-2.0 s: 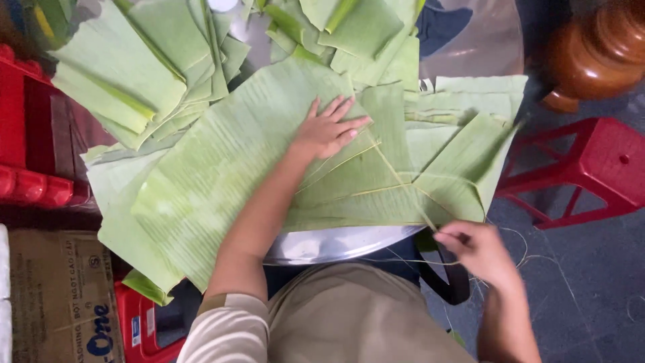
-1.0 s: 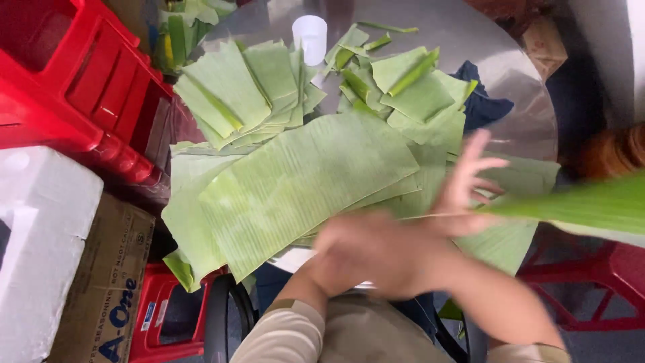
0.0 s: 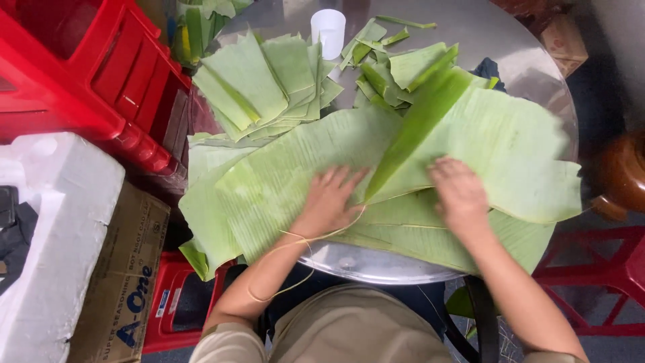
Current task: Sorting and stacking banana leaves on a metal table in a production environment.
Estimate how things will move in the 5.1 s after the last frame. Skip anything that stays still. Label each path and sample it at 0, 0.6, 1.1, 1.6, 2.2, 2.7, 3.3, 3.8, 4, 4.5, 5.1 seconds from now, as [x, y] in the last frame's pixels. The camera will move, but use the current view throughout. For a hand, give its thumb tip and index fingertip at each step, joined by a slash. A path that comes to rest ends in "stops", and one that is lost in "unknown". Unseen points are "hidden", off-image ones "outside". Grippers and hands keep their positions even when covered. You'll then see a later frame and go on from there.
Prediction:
long banana leaf, folded into squares: [302, 171] [311, 171] [298, 109] [276, 69] [417, 172] [380, 161] [375, 164] [371, 163] [362, 164] [407, 138] [384, 157]
long pale banana leaf with yellow edge: [484, 146] [469, 182] [460, 141] [446, 188] [490, 187] stops
left hand: [365, 207]/[363, 170] [323, 205]/[341, 183] [207, 117]/[216, 106] [252, 143]/[256, 138] [377, 226]/[387, 218] [390, 237]/[394, 220] [400, 243]/[393, 242] [407, 234]/[403, 234] [403, 234]/[406, 224] [383, 225]/[388, 201] [353, 225]/[351, 198]
right hand: [443, 186]/[428, 167] [539, 187]/[522, 169] [505, 193]/[496, 173] [379, 231]/[375, 198] [430, 196]/[449, 191] [347, 196]/[361, 176] [356, 209]/[364, 184] [355, 213]/[360, 182] [360, 214]/[353, 185] [430, 185]/[418, 168] [406, 202]/[391, 191]

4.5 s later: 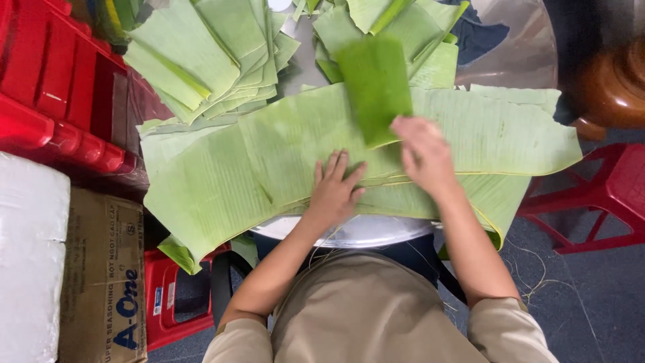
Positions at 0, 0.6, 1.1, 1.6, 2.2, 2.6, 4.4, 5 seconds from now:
long banana leaf, folded into squares: [373, 96] [353, 120] [348, 121] [350, 120] [351, 121] [357, 122] hidden [433, 130]
left hand: [364, 192]/[366, 166] [333, 197]/[326, 168] [330, 197]/[313, 167] [329, 197]/[314, 166] [329, 198]/[316, 169] [331, 215]/[331, 181] [320, 197]/[321, 172] [274, 172]/[293, 147]
right hand: [406, 142]/[391, 126] [385, 164]/[367, 154] [367, 173]/[358, 162] [367, 173]/[355, 161] [384, 171]/[374, 142] [415, 156]/[404, 137] unknown

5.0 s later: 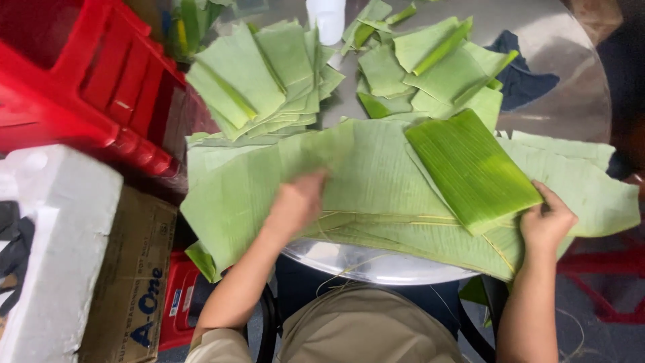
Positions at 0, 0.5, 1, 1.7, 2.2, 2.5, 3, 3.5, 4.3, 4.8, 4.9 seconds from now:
long banana leaf, folded into squares: [470, 171] [444, 172] [426, 164] [384, 174] [375, 170] [368, 176] [366, 174] [367, 162] [366, 167] [366, 164] [365, 162]
small pale banana leaf piece: [317, 156] [428, 35] [394, 54] stops
left hand: [305, 195]/[326, 173] [418, 97]/[427, 87] [399, 190]/[398, 163] [340, 202]/[337, 184] [351, 222]/[340, 212] [334, 218]/[331, 176] [323, 215]/[326, 203] [331, 222]/[327, 216] [345, 240]/[342, 220] [367, 261]/[373, 232] [371, 262]/[383, 234]
right hand: [539, 202]/[535, 181] [500, 209]/[496, 191] [452, 201]/[444, 184] [380, 220]/[362, 203] [374, 215]/[362, 200] [358, 225]/[348, 213] [355, 229]/[344, 209] [350, 217]/[345, 197] [348, 222]/[348, 192] [354, 214]/[349, 190] [356, 211]/[349, 190]

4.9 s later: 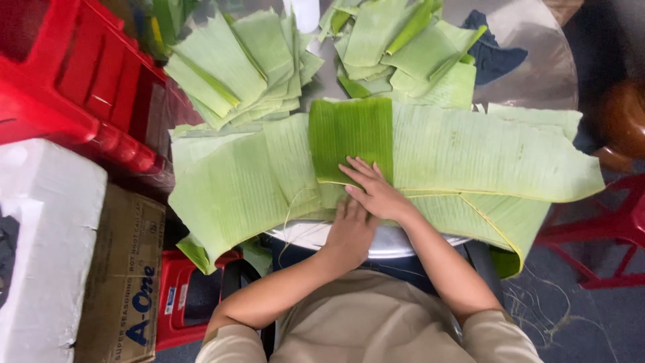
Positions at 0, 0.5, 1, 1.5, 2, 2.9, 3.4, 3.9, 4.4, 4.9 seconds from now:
long banana leaf, folded into squares: [352, 139] [347, 137] [343, 141] [352, 141] [345, 146] [393, 144] [382, 138] [550, 149] [431, 131] [382, 142]
left hand: [364, 237]/[374, 209] [366, 238]/[386, 206] [371, 242]/[387, 199] [378, 238]/[376, 206] [384, 224]/[376, 209] [382, 230]/[398, 196] [386, 232]/[396, 196] [378, 189]/[384, 168] [354, 175]/[355, 166] [391, 186]/[392, 168]
right hand: [346, 188]/[338, 169] [353, 178]/[338, 167] [360, 177]/[343, 162] [339, 191]/[337, 168] [318, 199]/[319, 170] [467, 172]/[459, 181] [444, 181]/[428, 194] outside [487, 160]/[496, 148] [407, 167]/[407, 153]

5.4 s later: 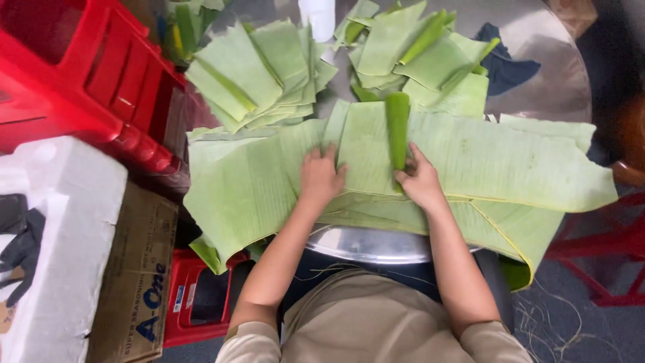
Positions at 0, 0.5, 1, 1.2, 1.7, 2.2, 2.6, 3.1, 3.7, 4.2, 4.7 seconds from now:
long banana leaf, folded into squares: [368, 146] [356, 147] [356, 149] [352, 150] [358, 145] [360, 149] [359, 145] [352, 148] [358, 146] [369, 118] [324, 93]
left hand: [347, 167]/[332, 146] [339, 179]/[323, 159] [325, 170]/[329, 175] [323, 184]/[329, 172] [329, 194]/[330, 171] [346, 175]/[350, 178] [356, 184]/[365, 171] [361, 209]/[365, 181] [356, 207]/[366, 189] [351, 207]/[358, 190] [352, 204]/[355, 189]
right hand: [396, 173]/[412, 144] [390, 158]/[393, 143] [389, 169]/[399, 144] [371, 186]/[371, 173] [324, 214]/[323, 194] [323, 212]/[328, 215] [339, 218]/[346, 220] unknown

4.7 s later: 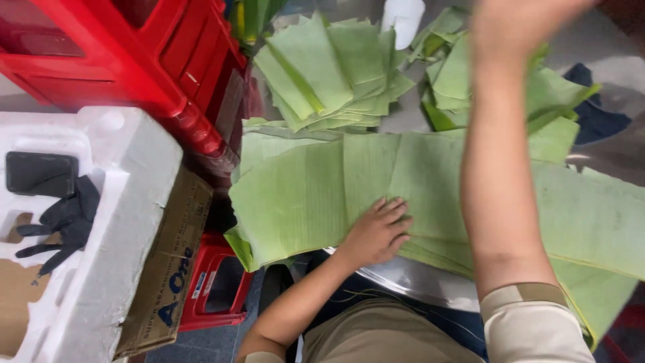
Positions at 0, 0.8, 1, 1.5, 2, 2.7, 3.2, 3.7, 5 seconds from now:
long banana leaf, folded into squares: [399, 112] [337, 61] stops
long pale banana leaf with yellow edge: [549, 207] [549, 207] [549, 207] [526, 205] [541, 207] [519, 218] [498, 209] [511, 197] [521, 214]
left hand: [410, 238]/[414, 221] [406, 239]/[411, 222] [407, 238]/[407, 218] [391, 216]/[387, 198] [396, 220]/[411, 211] [367, 232]/[378, 220] [356, 242]/[340, 242] [444, 262]/[460, 238] [461, 205]/[450, 179]

